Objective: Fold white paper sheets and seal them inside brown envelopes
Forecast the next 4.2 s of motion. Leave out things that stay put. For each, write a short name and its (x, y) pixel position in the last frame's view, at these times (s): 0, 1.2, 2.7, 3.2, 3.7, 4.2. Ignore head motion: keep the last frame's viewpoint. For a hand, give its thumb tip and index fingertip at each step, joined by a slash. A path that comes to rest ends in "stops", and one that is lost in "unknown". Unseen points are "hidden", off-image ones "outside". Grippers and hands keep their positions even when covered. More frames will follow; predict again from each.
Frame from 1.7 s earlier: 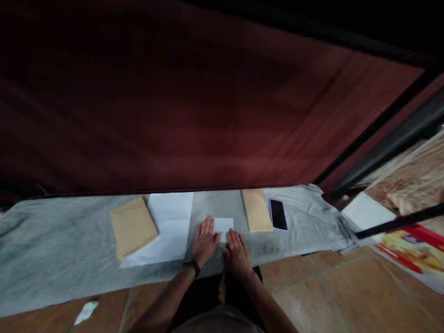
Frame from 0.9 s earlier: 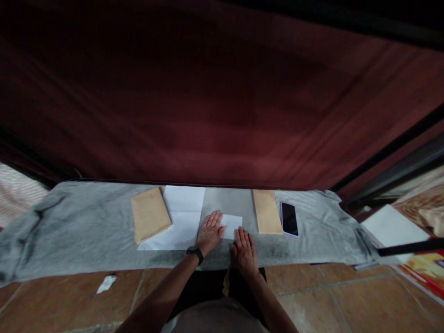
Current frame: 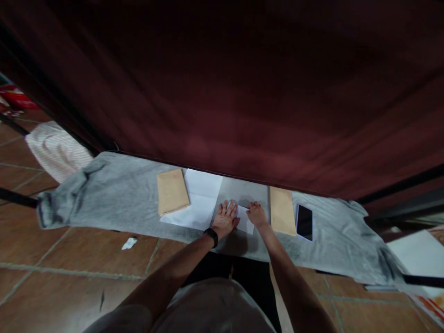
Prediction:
left hand: (238, 219)/(237, 207) (231, 236)/(238, 226) (234, 221)/(232, 221) (235, 222)/(234, 216) (231, 216)/(232, 208) (235, 216)/(237, 210)
right hand: (249, 210)/(246, 208) (250, 243)/(243, 228) unknown

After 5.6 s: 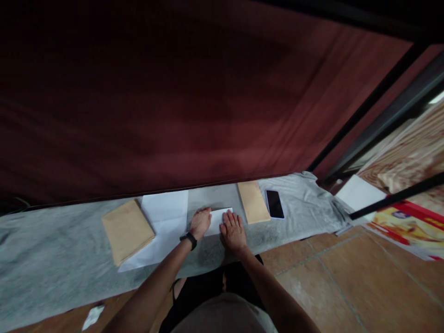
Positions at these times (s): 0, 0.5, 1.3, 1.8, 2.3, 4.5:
small folded white paper: (219, 222) (215, 214) (217, 224) (219, 223) (217, 222) (224, 234)
left hand: (210, 216)/(213, 216) (211, 223)/(207, 225) (209, 223)/(206, 223) (206, 221)/(204, 219) (203, 221)/(205, 220) (213, 243)/(211, 243)
right hand: (224, 227)/(225, 214) (230, 220)/(226, 218) (231, 223)/(233, 227) (233, 224)/(235, 227) (232, 230)/(229, 225) unknown

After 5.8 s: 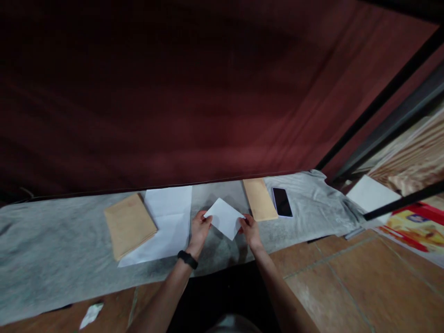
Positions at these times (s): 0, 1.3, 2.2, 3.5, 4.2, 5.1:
left hand: (213, 217)/(210, 214) (228, 226)/(227, 214) (231, 237)/(229, 222) (214, 209)/(212, 211) unknown

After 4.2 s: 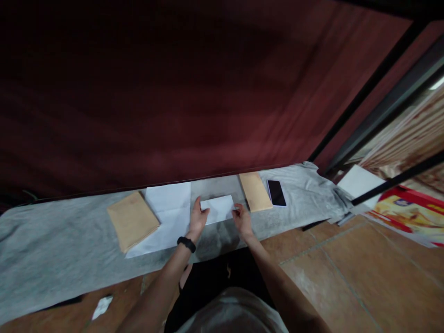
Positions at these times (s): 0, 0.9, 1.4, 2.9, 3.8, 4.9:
right hand: (233, 211)/(233, 206) (226, 211)/(225, 204) (224, 214)/(225, 203) (224, 231)/(225, 217) (225, 229)/(226, 216) (235, 215)/(234, 209)

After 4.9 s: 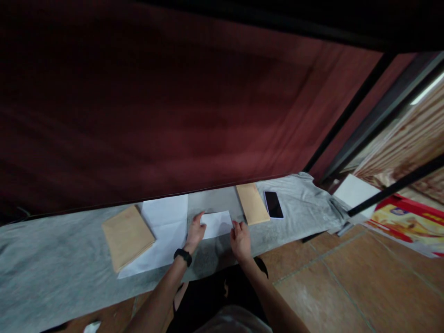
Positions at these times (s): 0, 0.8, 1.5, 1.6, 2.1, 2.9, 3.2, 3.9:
left hand: (203, 225)/(205, 213) (217, 234)/(216, 222) (212, 230)/(209, 218) (210, 231)/(206, 219) (216, 241)/(216, 227) (221, 261)/(218, 239) stops
right hand: (233, 229)/(231, 222) (224, 233)/(222, 223) (219, 228)/(219, 217) (219, 228)/(219, 217) (220, 229)/(219, 218) (206, 234)/(201, 225) (206, 227)/(203, 219) (224, 240)/(223, 226)

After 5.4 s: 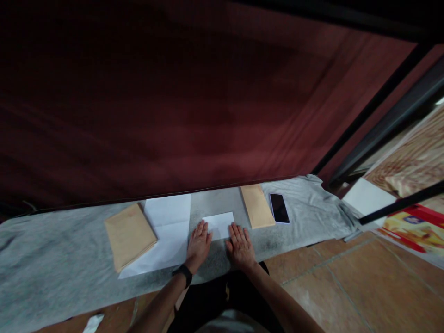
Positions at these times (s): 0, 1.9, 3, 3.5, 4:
left hand: (209, 235)/(208, 223) (207, 229)/(204, 214) (221, 241)/(222, 228) (217, 245)/(210, 230) (217, 245)/(210, 230)
right hand: (227, 243)/(229, 227) (234, 230)/(233, 228) (231, 232)/(230, 222) (224, 232)/(226, 218) (232, 229)/(232, 219)

